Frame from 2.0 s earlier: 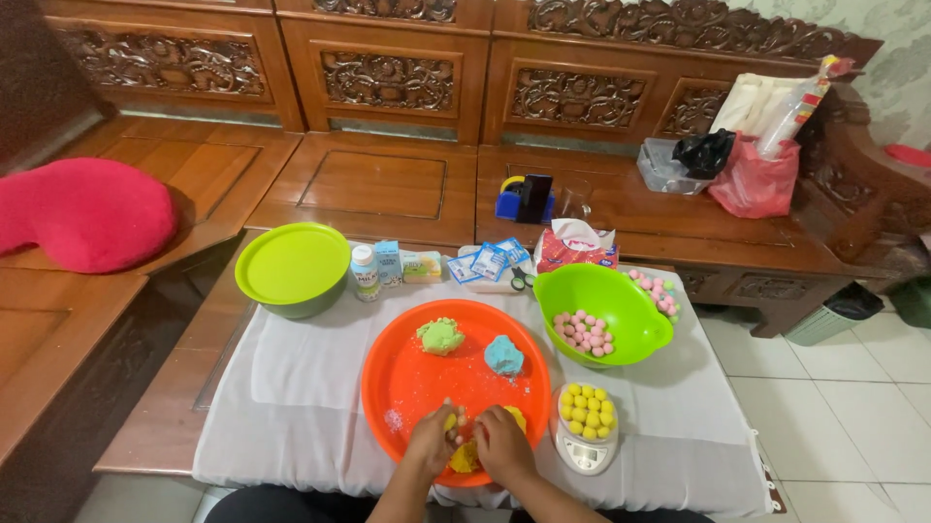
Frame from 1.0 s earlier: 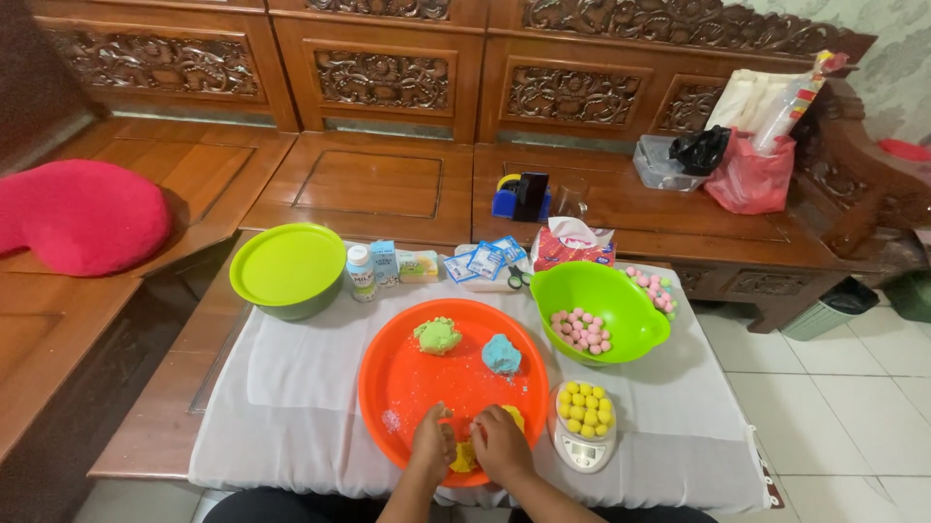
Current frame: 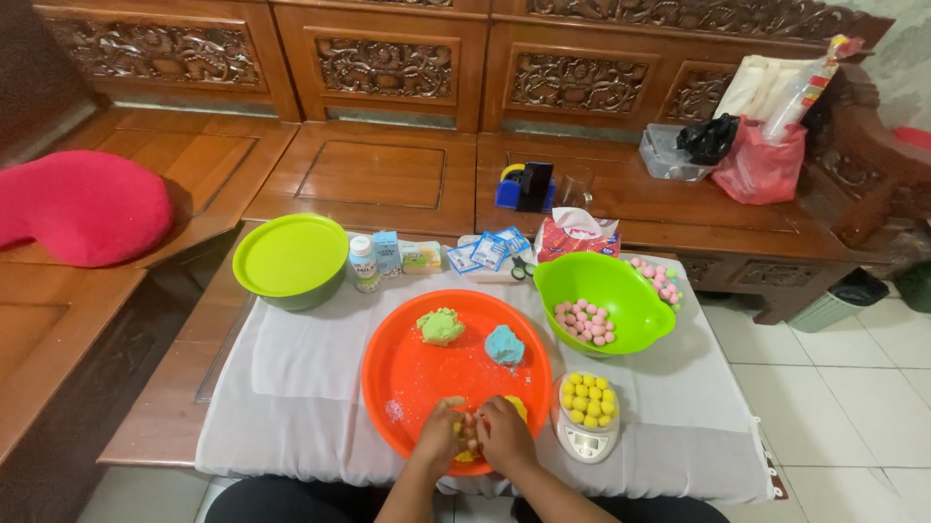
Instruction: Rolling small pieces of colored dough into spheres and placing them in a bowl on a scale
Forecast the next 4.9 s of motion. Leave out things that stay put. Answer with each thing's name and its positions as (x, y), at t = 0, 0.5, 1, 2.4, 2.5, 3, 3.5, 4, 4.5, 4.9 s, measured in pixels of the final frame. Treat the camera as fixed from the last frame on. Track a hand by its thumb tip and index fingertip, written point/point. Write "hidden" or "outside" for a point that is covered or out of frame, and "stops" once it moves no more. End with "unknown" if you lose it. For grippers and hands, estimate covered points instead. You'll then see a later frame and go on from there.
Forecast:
small yellow dough ball: (461, 427) (460, 421) (465, 423) (478, 413) (478, 413) (455, 415) (430, 416) (405, 417) (443, 427) (447, 426)
left hand: (459, 416)/(463, 399) (455, 406)/(456, 397) (462, 407)/(472, 417) (470, 388)/(482, 411) (470, 390)/(482, 414) (419, 394)/(434, 422) (391, 392)/(404, 420) (389, 389)/(402, 417) (446, 414)/(454, 401) (447, 404)/(451, 403)
right hand: (479, 420)/(480, 415) (480, 425)/(479, 416) (480, 422)/(480, 417) (481, 424)/(480, 411) (482, 421)/(480, 414) (479, 429)/(477, 421) (443, 429)/(447, 440) (436, 451)/(441, 450) (478, 441)/(474, 442) (476, 441)/(476, 433)

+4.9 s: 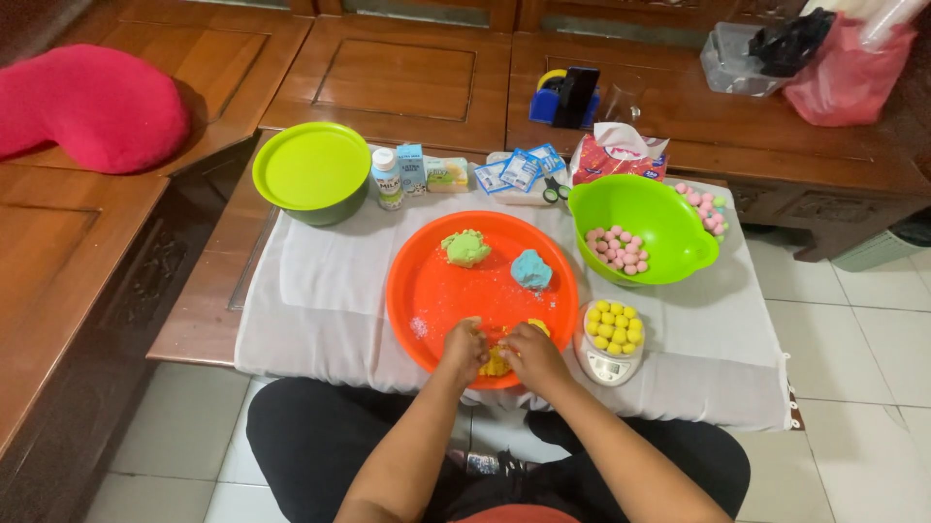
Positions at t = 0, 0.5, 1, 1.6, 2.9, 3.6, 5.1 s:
small yellow dough ball: (474, 338) (479, 336) (485, 335) (495, 329) (507, 316) stops
left hand: (474, 318)/(478, 318) (462, 314)/(474, 335) (488, 321)/(487, 312) (485, 304)/(496, 326) (503, 307)/(505, 318) (494, 300)/(506, 313) (497, 298)/(508, 313)
right hand: (503, 354)/(503, 346) (505, 350)/(500, 344) (506, 345)/(504, 337) (502, 339)/(501, 315) (505, 322)/(506, 308) (501, 326)/(507, 294) (505, 315)/(503, 304)

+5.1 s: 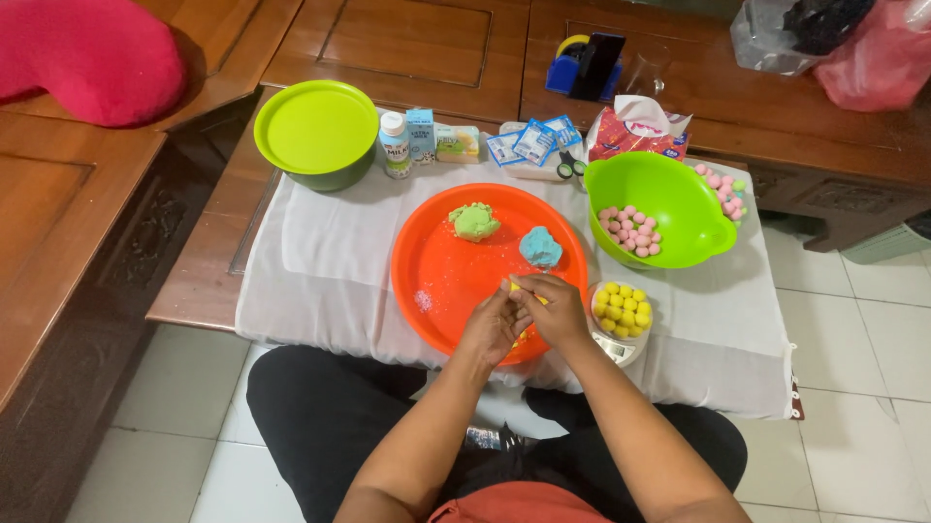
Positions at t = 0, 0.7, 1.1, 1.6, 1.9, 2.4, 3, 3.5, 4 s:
small yellow dough ball: (515, 288) (515, 288) (516, 283) (586, 275) (625, 289) hidden hidden hidden hidden
crumbly yellow dough pile: (518, 341) (518, 341) (518, 341) (518, 341) (518, 341) (518, 341) (518, 341) (518, 341) (492, 341)
left hand: (506, 275)/(516, 291) (509, 275)/(516, 291) (510, 274)/(522, 291) (528, 297)/(520, 296) (518, 321)/(503, 307) (500, 304)/(480, 315) (501, 295)/(489, 313) (502, 292)/(487, 318) (488, 284)/(479, 323)
right hand: (513, 293)/(512, 282) (520, 289)/(518, 281) (514, 289)/(515, 276) (581, 281)/(593, 260) (616, 300)/(630, 289) (616, 284)/(625, 276) (560, 318)/(560, 311) (524, 335)/(525, 324) (506, 340)/(505, 334)

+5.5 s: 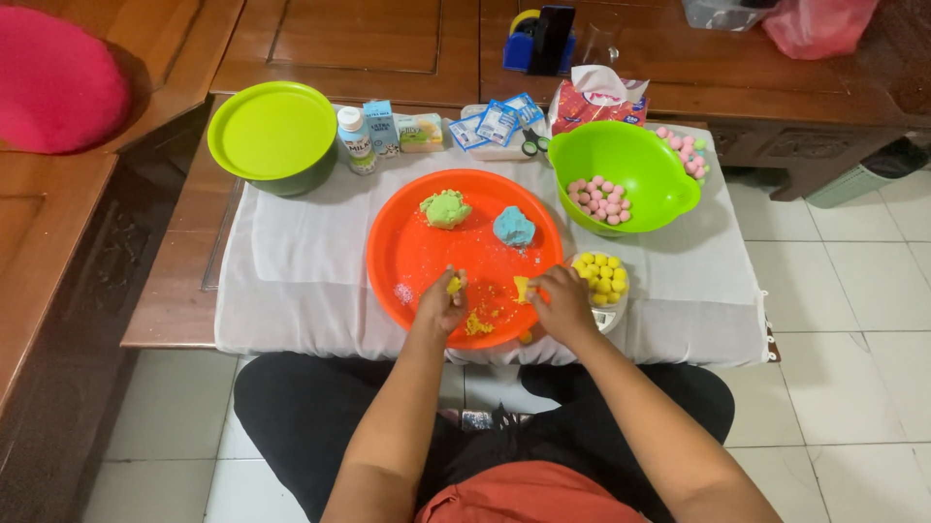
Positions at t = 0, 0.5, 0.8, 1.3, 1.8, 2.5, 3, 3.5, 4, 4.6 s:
small yellow dough ball: (525, 337) (533, 340) (529, 334) (594, 296) (604, 279) (614, 262) (615, 259) (607, 273) hidden hidden
small yellow dough lump: (455, 285) (470, 291) (468, 283) hidden hidden (475, 297) stops
left hand: (450, 268)/(461, 272) (469, 270)/(473, 271) (452, 261)/(467, 284) (458, 268)/(470, 282) (492, 273)/(489, 296) (554, 291)/(550, 270) (581, 288)/(583, 269) (578, 275)/(567, 264) (577, 277)/(567, 282) (573, 271)/(564, 279)
right hand: (527, 295)/(530, 284) (522, 347)/(534, 337) (522, 343)/(536, 331) (593, 308)/(602, 299) (602, 275)/(613, 267) (611, 270)/(621, 263) (611, 271)/(622, 265) (601, 285)/(611, 274) (588, 308)/(591, 292) (589, 308)/(590, 290)

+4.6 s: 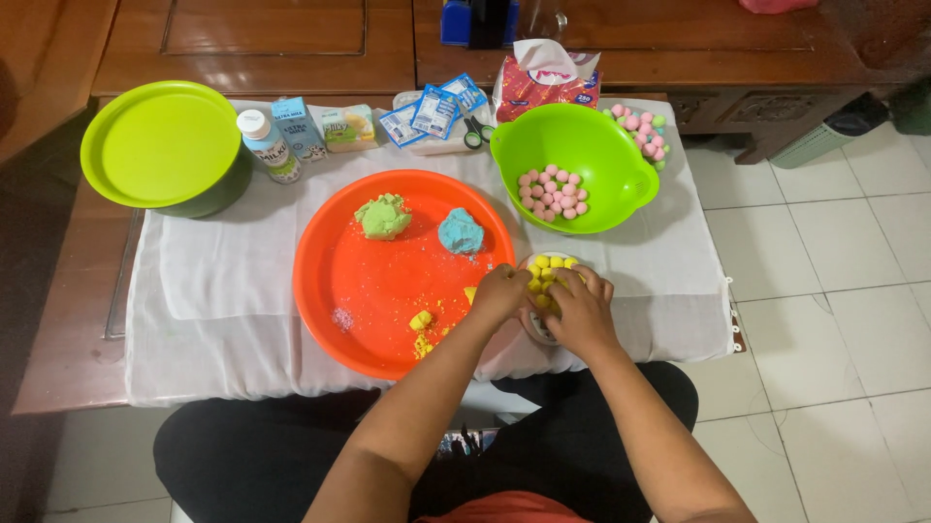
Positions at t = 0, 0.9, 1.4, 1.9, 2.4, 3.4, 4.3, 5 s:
left hand: (529, 276)/(521, 283) (551, 308)/(534, 285) (549, 308)/(536, 281) (545, 308)/(542, 284) (535, 308)/(540, 286) (543, 304)/(544, 287) (429, 259)/(436, 262) (407, 281)/(434, 294)
right hand: (549, 314)/(549, 294) (559, 313)/(555, 287) (558, 301)/(557, 289) (558, 303)/(561, 290) (554, 305)/(560, 289) (559, 303)/(563, 293) (495, 315)/(492, 296) (416, 334)/(414, 303)

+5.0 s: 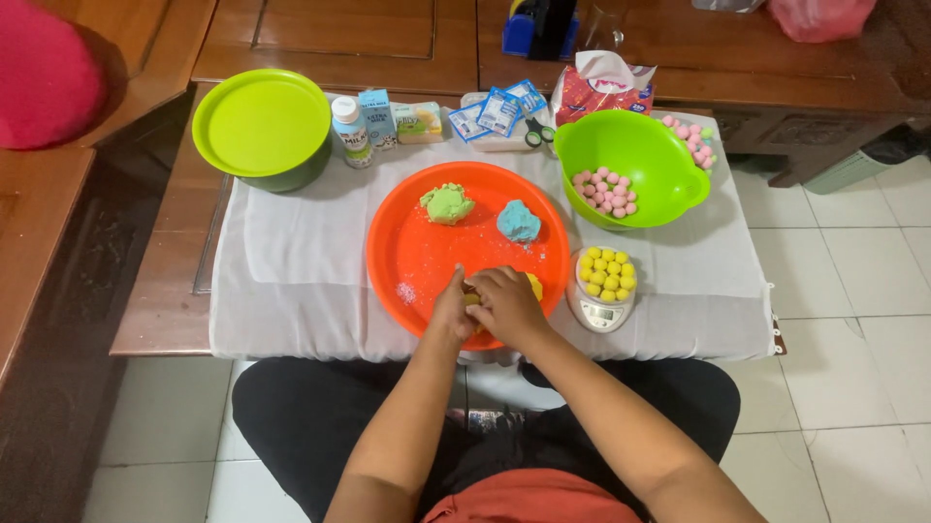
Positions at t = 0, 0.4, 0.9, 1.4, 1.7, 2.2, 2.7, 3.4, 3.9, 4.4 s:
small yellow dough lump: (471, 298) hidden hidden hidden (462, 293) (463, 288) (468, 286) (476, 284) (462, 291) (457, 284)
left hand: (456, 268)/(477, 282) (427, 263)/(448, 289) (443, 257)/(452, 277) (445, 250)/(456, 281) (455, 275)/(467, 273) (454, 266)/(466, 271) (454, 256)/(464, 266) (458, 264)/(474, 289) (464, 276)/(465, 273) (450, 266)/(458, 269)
right hand: (467, 312)/(468, 283) (479, 297)/(478, 288) (477, 296)/(488, 302) (480, 294)/(485, 295) (484, 292)/(487, 294) (485, 290)/(487, 290) (478, 305)/(466, 293) (483, 291)/(479, 281) (488, 305)/(483, 294) (486, 304)/(483, 296)

